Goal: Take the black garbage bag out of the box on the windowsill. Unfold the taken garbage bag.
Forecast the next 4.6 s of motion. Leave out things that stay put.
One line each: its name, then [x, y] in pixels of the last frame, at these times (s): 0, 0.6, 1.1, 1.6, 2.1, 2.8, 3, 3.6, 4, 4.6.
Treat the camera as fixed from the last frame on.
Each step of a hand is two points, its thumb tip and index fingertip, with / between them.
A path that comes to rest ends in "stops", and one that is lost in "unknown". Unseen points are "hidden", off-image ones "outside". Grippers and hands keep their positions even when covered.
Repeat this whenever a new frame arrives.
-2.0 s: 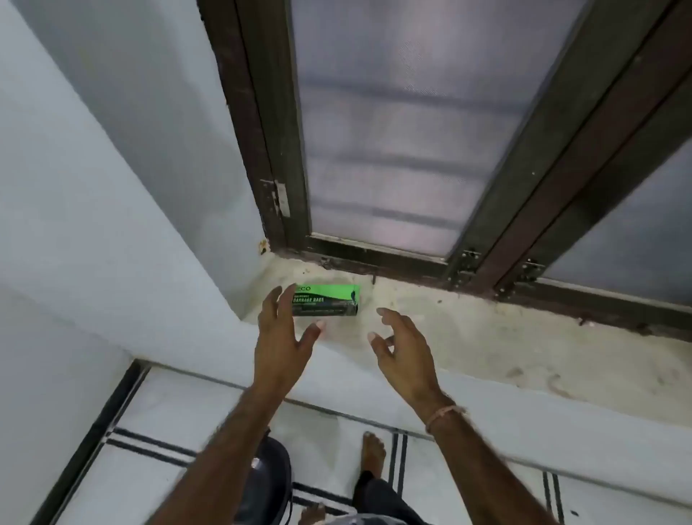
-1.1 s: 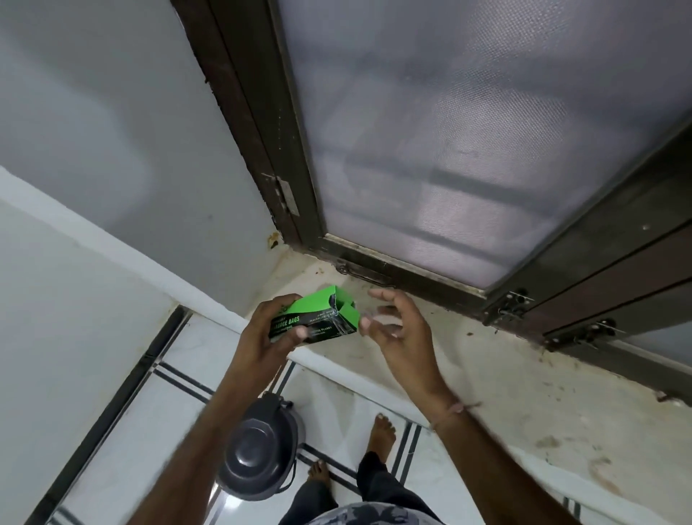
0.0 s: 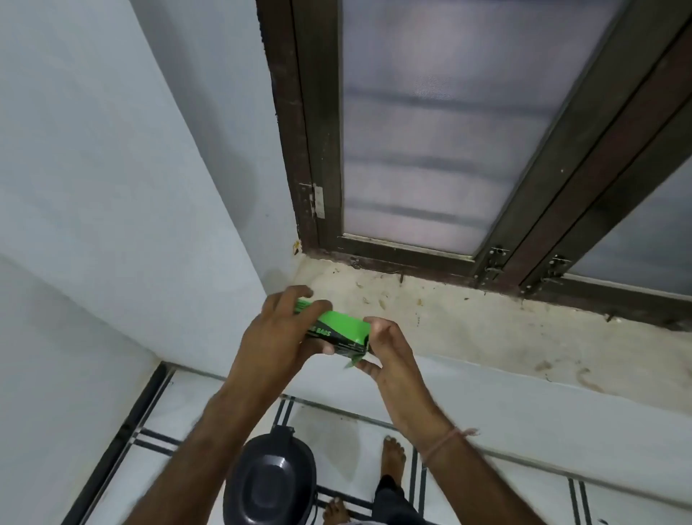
green and black garbage bag box: [333, 329] [338, 301] [345, 300] [348, 297] [337, 297] stops
roll of black garbage bags: hidden [388, 314] [421, 285] [394, 282] [376, 326] [319, 385] [315, 382] [309, 391] [303, 385] [305, 372]
single black garbage bag: hidden hidden hidden hidden hidden [352, 381] [347, 378] [342, 384] [340, 374] [341, 365]
left hand: [330, 347]/[328, 309] [338, 308]/[334, 281] [344, 303]/[340, 284] [354, 306]/[335, 270] [358, 294]/[366, 290] [316, 338]/[341, 345] [304, 339]/[332, 345] [292, 337]/[330, 350] [303, 341]/[325, 345] [294, 339]/[326, 339]
right hand: [373, 325]/[360, 327] [405, 313]/[399, 307] [444, 293]/[440, 283] [414, 291]/[409, 280] [372, 302]/[368, 300] [346, 328]/[340, 343] [346, 339]/[342, 355] [326, 339]/[322, 351] [334, 333]/[328, 342] [346, 329]/[336, 337]

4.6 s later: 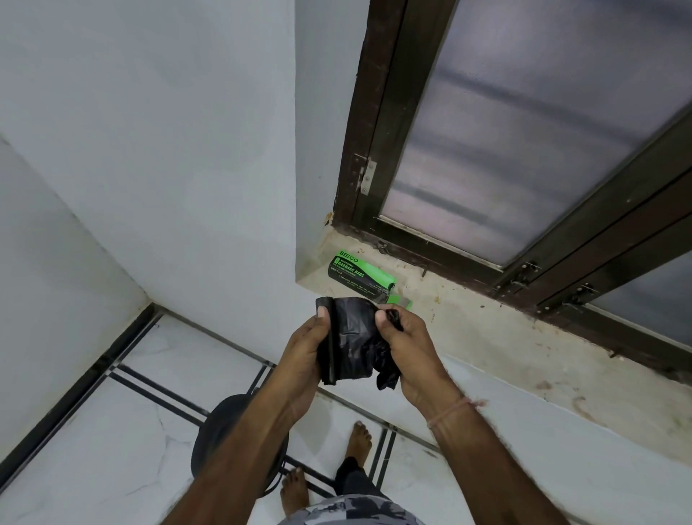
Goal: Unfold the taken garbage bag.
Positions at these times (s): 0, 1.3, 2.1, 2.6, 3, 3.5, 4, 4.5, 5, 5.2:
green and black garbage bag box: [361, 277] [361, 277] [361, 277] [361, 277] [361, 277] [373, 282] [388, 268] [386, 276] [386, 275] [393, 279]
roll of black garbage bags: [327, 341] [321, 347] [355, 317] [365, 305] [390, 305] [435, 287] stops
single black garbage bag: [363, 342] [386, 344] [398, 384] [411, 365] [430, 348] [462, 331] [471, 328] stops
left hand: [326, 306]/[351, 314] [312, 310]/[328, 320] [339, 298]/[352, 299] [357, 285]/[356, 288] [384, 290]/[378, 298] [368, 308]/[377, 273] [392, 285]/[395, 254] [387, 287]/[396, 266] [386, 289]/[403, 255] [389, 293]/[411, 258]
right hand: [376, 308]/[364, 314] [396, 305]/[400, 309] [364, 328]/[361, 318] [372, 319]/[373, 307] [408, 302]/[405, 310] [456, 288]/[452, 291] [461, 284]/[459, 294] [462, 286]/[460, 293] [463, 288]/[460, 291] [462, 285]/[458, 286]

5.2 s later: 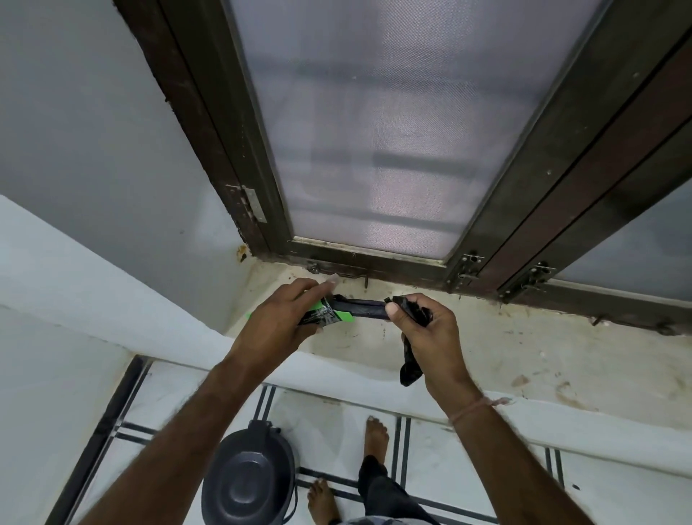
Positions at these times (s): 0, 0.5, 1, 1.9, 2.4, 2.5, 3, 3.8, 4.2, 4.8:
green and black garbage bag box: [316, 313] [322, 306] [331, 304] [326, 298] [328, 300] [326, 302] [321, 303] [298, 311] stops
single black garbage bag: [410, 357] [387, 353] [386, 342] [396, 343] [387, 340] [386, 342] [377, 346] [189, 476] outside outside
left hand: [319, 328]/[331, 282] [333, 324]/[337, 284] [347, 322]/[350, 283] [339, 318]/[343, 277] [343, 318]/[346, 279] [335, 321]/[342, 282] [328, 331]/[326, 285] [127, 447]/[156, 446] outside outside
right hand: [392, 304]/[390, 304] [366, 308]/[358, 289] [363, 308]/[369, 297] [363, 305]/[358, 282] [363, 300]/[362, 293] [363, 302]/[358, 295] [371, 301]/[355, 311] [195, 463]/[219, 475] outside outside

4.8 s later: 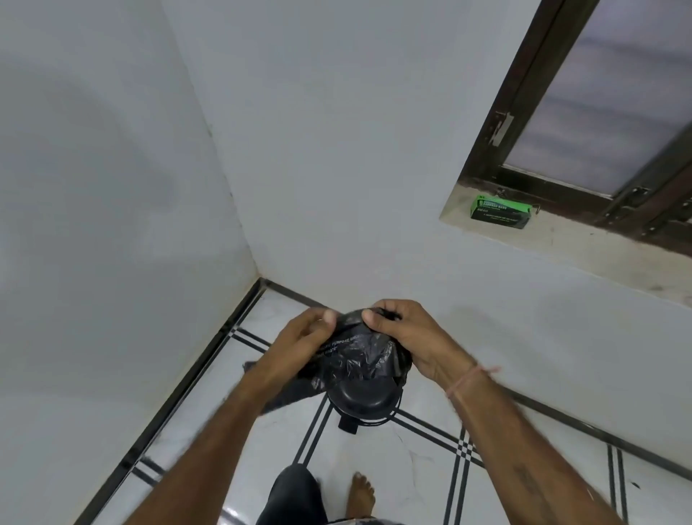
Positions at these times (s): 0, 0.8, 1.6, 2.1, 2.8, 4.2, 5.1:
single black garbage bag: [348, 353] [331, 326] [328, 323] [336, 329] [343, 345] [354, 309] [352, 347]
left hand: [338, 315]/[346, 327] [322, 302]/[327, 316] [330, 291]/[323, 314] [329, 304]/[328, 313] [295, 278]/[324, 308] [307, 288]/[325, 296] [290, 307]/[303, 332]
right hand: [361, 315]/[361, 320] [345, 289]/[346, 291] [351, 289]/[365, 300] [347, 297]/[343, 309] [396, 300]/[383, 309] [396, 314]/[378, 310] [416, 312]/[398, 321]

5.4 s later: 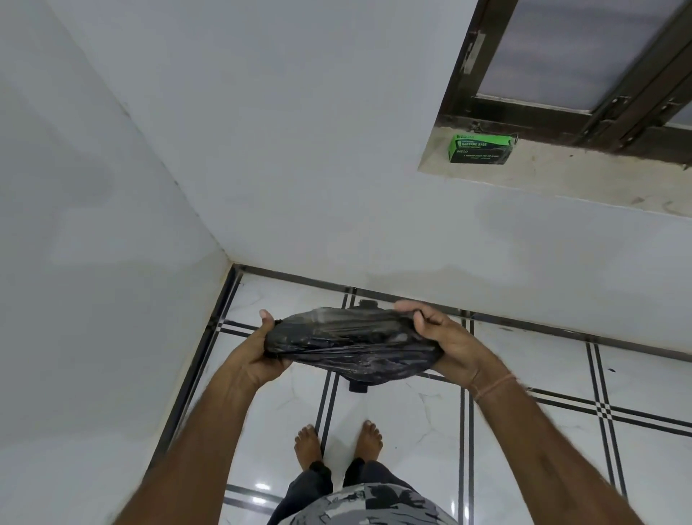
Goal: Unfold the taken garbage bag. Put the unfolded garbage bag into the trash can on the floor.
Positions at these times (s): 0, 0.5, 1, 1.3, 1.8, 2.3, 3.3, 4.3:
single black garbage bag: [355, 344] [361, 335] [366, 340] [346, 254] [309, 254] [293, 307] [356, 339] [369, 340]
left hand: [277, 306]/[301, 322] [285, 326]/[307, 334] [284, 320]/[307, 319] [280, 210]/[297, 215] [234, 230]/[273, 239] [211, 262]/[259, 274] [324, 314]/[336, 318] [353, 323]/[349, 318]
right hand: [403, 316]/[389, 310] [438, 288]/[406, 303] [456, 286]/[423, 299] [389, 191]/[379, 201] [363, 217]/[359, 218] [334, 264]/[324, 286] [386, 319]/[376, 325] [392, 323]/[392, 322]

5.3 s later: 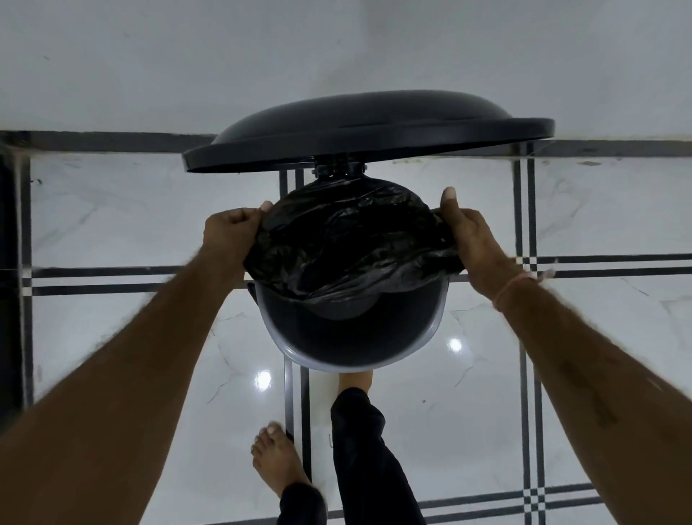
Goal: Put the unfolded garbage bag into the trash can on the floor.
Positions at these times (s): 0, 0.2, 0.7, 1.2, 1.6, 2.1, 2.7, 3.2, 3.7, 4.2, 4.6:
single black garbage bag: [348, 240] [350, 248] [352, 253] [349, 246] [349, 250] [351, 269] [351, 279] [350, 272] stops
left hand: [272, 202]/[273, 221] [254, 228]/[256, 233] [260, 255]/[264, 248] [246, 265]/[251, 272] [248, 289]/[255, 283] [257, 311]/[268, 313] [270, 329]/[277, 337] [254, 299]/[278, 306] [268, 300]/[265, 311] [255, 292]/[271, 299] [239, 268]/[248, 280]
right hand: [445, 185]/[416, 229] [455, 209]/[436, 254] [455, 243]/[438, 266] [450, 268]/[446, 268] [442, 286]/[432, 294] [439, 320]/[420, 323] [382, 371]/[366, 364] [436, 339]/[404, 344] [435, 317]/[438, 336] [453, 288]/[429, 294] [471, 250]/[462, 259]

